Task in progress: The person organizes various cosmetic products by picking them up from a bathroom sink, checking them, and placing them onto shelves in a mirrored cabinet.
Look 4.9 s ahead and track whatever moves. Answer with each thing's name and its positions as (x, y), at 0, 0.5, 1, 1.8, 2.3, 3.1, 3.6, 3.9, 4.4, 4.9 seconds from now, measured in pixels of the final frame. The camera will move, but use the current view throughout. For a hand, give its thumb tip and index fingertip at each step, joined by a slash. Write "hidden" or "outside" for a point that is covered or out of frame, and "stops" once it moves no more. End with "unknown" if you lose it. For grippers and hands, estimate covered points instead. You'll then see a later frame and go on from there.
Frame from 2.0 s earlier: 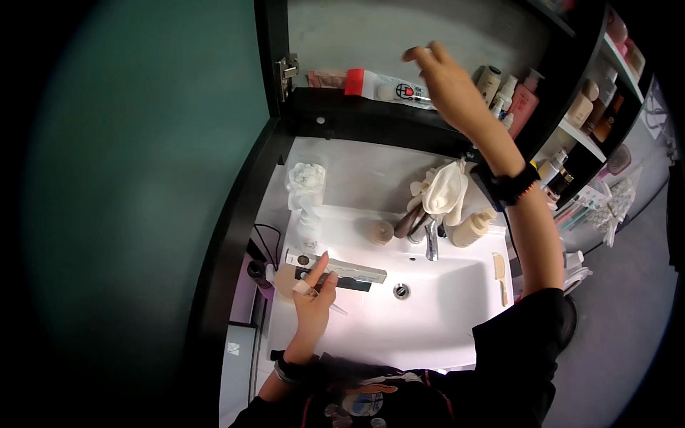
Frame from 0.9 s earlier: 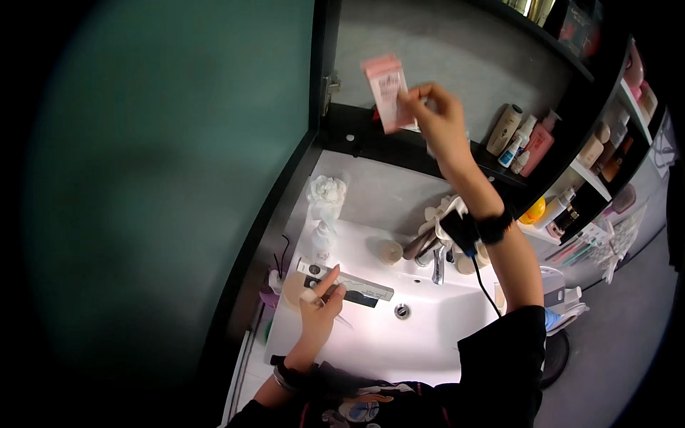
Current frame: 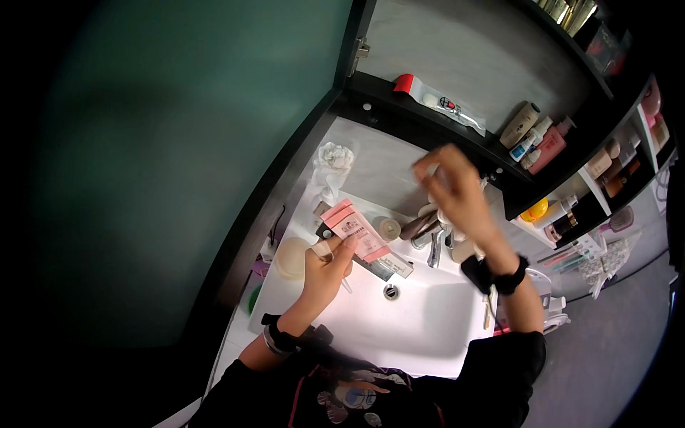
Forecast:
pink sachets: (355, 231) (344, 237) (342, 241) (336, 240) (333, 241) (346, 247) (340, 246) stops
clear brush packet with red top: (439, 103) (424, 97) (433, 102) (433, 102) (433, 102) (430, 99) (430, 101) (431, 105) (438, 94) (437, 93)
long white and black cosmetic packages: (369, 253) (358, 255) (357, 261) (352, 257) (349, 257) (359, 262) (352, 260) stops
mask brush with clear handle: (335, 269) (328, 272) (327, 273) (322, 272) (320, 271) (330, 276) (325, 276) stops
left hand: (353, 241)/(363, 234) (340, 245)/(348, 244) (336, 246)/(343, 250) (330, 242)/(335, 250) (327, 243)/(331, 250) (339, 251)/(347, 249) (335, 251)/(341, 248) stops
right hand: (426, 177)/(422, 169) (451, 112)/(446, 101) (494, 102)/(494, 96) (505, 117)/(508, 110) (507, 126)/(504, 115) (454, 114)/(448, 106) (452, 115)/(450, 108) (448, 113)/(452, 110) (452, 105)/(451, 93) (451, 106)/(454, 88)

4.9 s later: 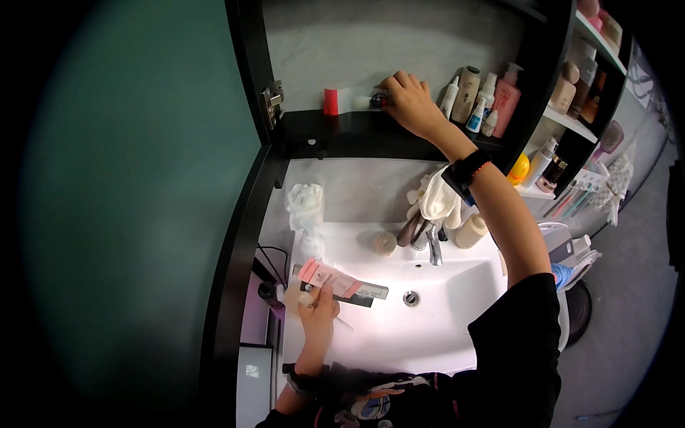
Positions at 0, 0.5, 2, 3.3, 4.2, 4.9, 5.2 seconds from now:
pink sachets: (329, 279) (317, 276) (355, 285) (307, 271) (323, 279) (327, 271) (342, 249)
long white and black cosmetic packages: (345, 289) (339, 288) (368, 291) (337, 272) (346, 281) (352, 275) (318, 244)
mask brush with clear handle: (325, 311) (313, 310) (333, 313) (469, 259) (380, 110) stops
left hand: (325, 284)/(332, 285) (318, 282)/(326, 281) (355, 294)/(359, 290) (308, 278)/(320, 276) (321, 284)/(330, 279) (327, 277)/(336, 270) (346, 261)/(354, 253)
right hand: (388, 106)/(383, 87) (369, 178)/(367, 166) (371, 282)/(360, 293) (453, 266)/(452, 260) (400, 111)/(398, 106) (393, 142)/(391, 136) (365, 265)/(361, 241)

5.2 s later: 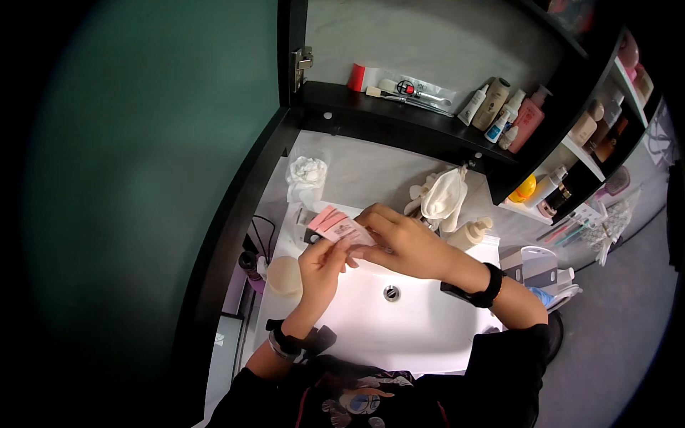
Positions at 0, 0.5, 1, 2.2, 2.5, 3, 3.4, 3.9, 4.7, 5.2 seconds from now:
pink sachets: (341, 228) (387, 165) (422, 83) (412, 83) (427, 72) (462, 78) (445, 81) (410, 97) stops
long white and black cosmetic packages: (317, 219) (352, 166) (399, 77) (397, 88) (410, 94) (418, 97) (417, 96) (394, 88) stops
mask brush with clear handle: (408, 101) (408, 101) hidden hidden hidden hidden hidden hidden (361, 94) (362, 106)
left hand: (342, 242)/(351, 235) (379, 187)/(391, 179) (411, 94)/(390, 63) (387, 94)/(379, 76) (383, 87)/(378, 78) (380, 82)/(379, 79) (377, 91)/(378, 80) (371, 94)/(367, 87) (339, 96)/(341, 88) (340, 120)/(338, 114)
right hand: (363, 249)/(363, 224) (403, 183)/(404, 173) (433, 94)/(436, 93) (422, 89)/(424, 87) (434, 81)/(437, 80) (470, 90)/(467, 82) (453, 91)/(456, 88) (427, 103)/(429, 95) stops

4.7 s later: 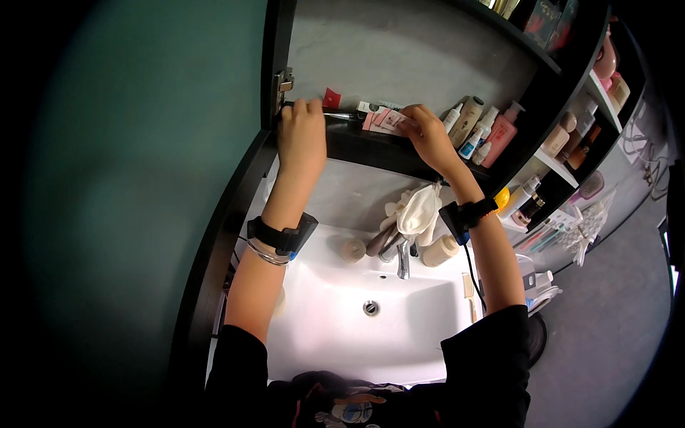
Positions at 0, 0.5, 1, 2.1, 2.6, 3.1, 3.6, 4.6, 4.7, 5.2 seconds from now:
pink sachets: (387, 120) (388, 122) (391, 114) (311, 249) (301, 253) (298, 255) (300, 259) (342, 113) (335, 111) (342, 110)
clear brush packet with red top: (353, 102) (353, 102) (353, 102) (353, 102) (374, 104) (372, 102) (379, 104) stops
long white and black cosmetic packages: (370, 109) (370, 109) (370, 109) (379, 112) (382, 113) (382, 113) (376, 111) (393, 118) (390, 117) (397, 119)
mask brush with clear handle: (338, 116) (339, 128) (308, 161) (295, 198) (285, 202) (279, 205) (285, 208) (335, 81) (325, 79) (343, 65)
left hand: (317, 118)/(319, 109) (317, 142)/(315, 136) (301, 207)/(296, 180) (317, 236)/(327, 238) (309, 241)/(319, 242) (305, 244)/(316, 245) (309, 248)/(319, 248) (349, 106)/(347, 110) (343, 102)/(343, 108) (354, 98)/(354, 104)
right hand: (403, 126)/(404, 115) (404, 126)/(404, 117) (406, 121)/(409, 117) (393, 122)/(392, 102) (397, 111)/(398, 102) (403, 100)/(403, 100) (393, 118)/(392, 110) (438, 130)/(442, 127) (436, 130)/(441, 128) (417, 141)/(416, 137)

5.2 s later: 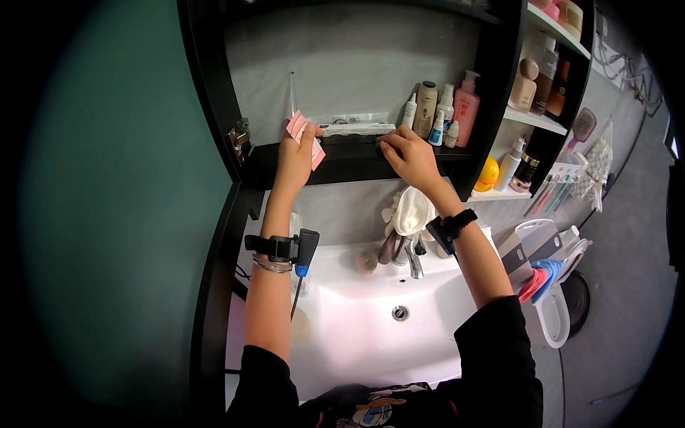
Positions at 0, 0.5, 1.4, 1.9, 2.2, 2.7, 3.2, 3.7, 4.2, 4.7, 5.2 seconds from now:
pink sachets: (305, 139) (313, 139) (330, 245) (338, 249) (327, 252) (329, 245) (366, 146) (358, 144) (359, 142) (356, 245) (390, 260)
mask brush with clear handle: (292, 98) (300, 98) (291, 213) (306, 219) (299, 222) (307, 226) (297, 233) (293, 234) (295, 235) (333, 252) (354, 249)
left hand: (311, 125)/(316, 129) (316, 126)/(326, 134) (320, 247)/(319, 236) (327, 255)/(331, 247) (325, 256)/(328, 248) (329, 257)/(334, 249) (322, 261)/(329, 252) (319, 263)/(326, 255) (320, 265)/(327, 256) (340, 262)/(355, 262) (358, 265)/(364, 269)
right hand: (384, 145)/(383, 141) (382, 146)/(383, 142) (352, 241)/(354, 237) (353, 244)/(358, 239) (349, 261)/(342, 237) (356, 255)/(344, 231) (381, 163)/(371, 147) (374, 155)/(367, 147) (385, 154)/(376, 146) (366, 238)/(359, 239) (377, 263)/(365, 244)

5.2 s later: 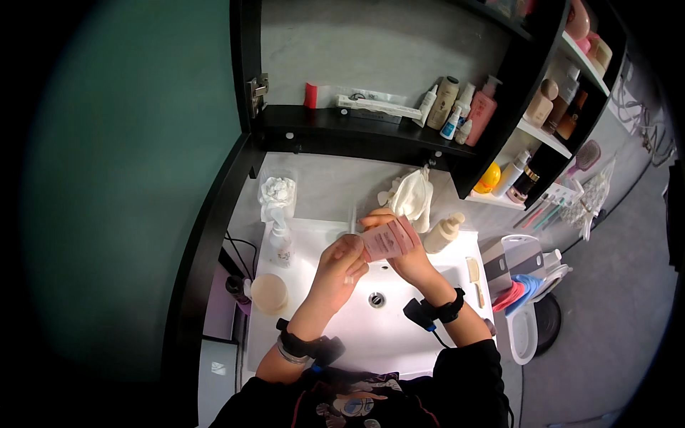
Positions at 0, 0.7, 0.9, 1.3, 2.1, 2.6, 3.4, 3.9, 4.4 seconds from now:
pink sachets: (387, 240) (353, 175) (345, 105) (309, 99) (300, 112) (297, 109) (306, 109) stops
mask brush with clear handle: (353, 223) (301, 213) (293, 218) (281, 223) (285, 221) (283, 221) (322, 239) (367, 119) (367, 123)
left hand: (355, 240)/(360, 244) (329, 237)/(330, 239) (320, 239)/(321, 240) (308, 244)/(308, 244) (311, 245)/(311, 245) (310, 245)/(310, 246) (318, 248)/(314, 236) (317, 154)/(312, 132) (325, 144)/(320, 123)
right hand: (374, 240)/(365, 219) (357, 186)/(358, 187) (355, 113)/(356, 108) (321, 98)/(317, 91) (306, 106)/(304, 100) (311, 111)/(311, 111) (337, 229)/(328, 221) (389, 125)/(382, 116) (387, 125)/(386, 122)

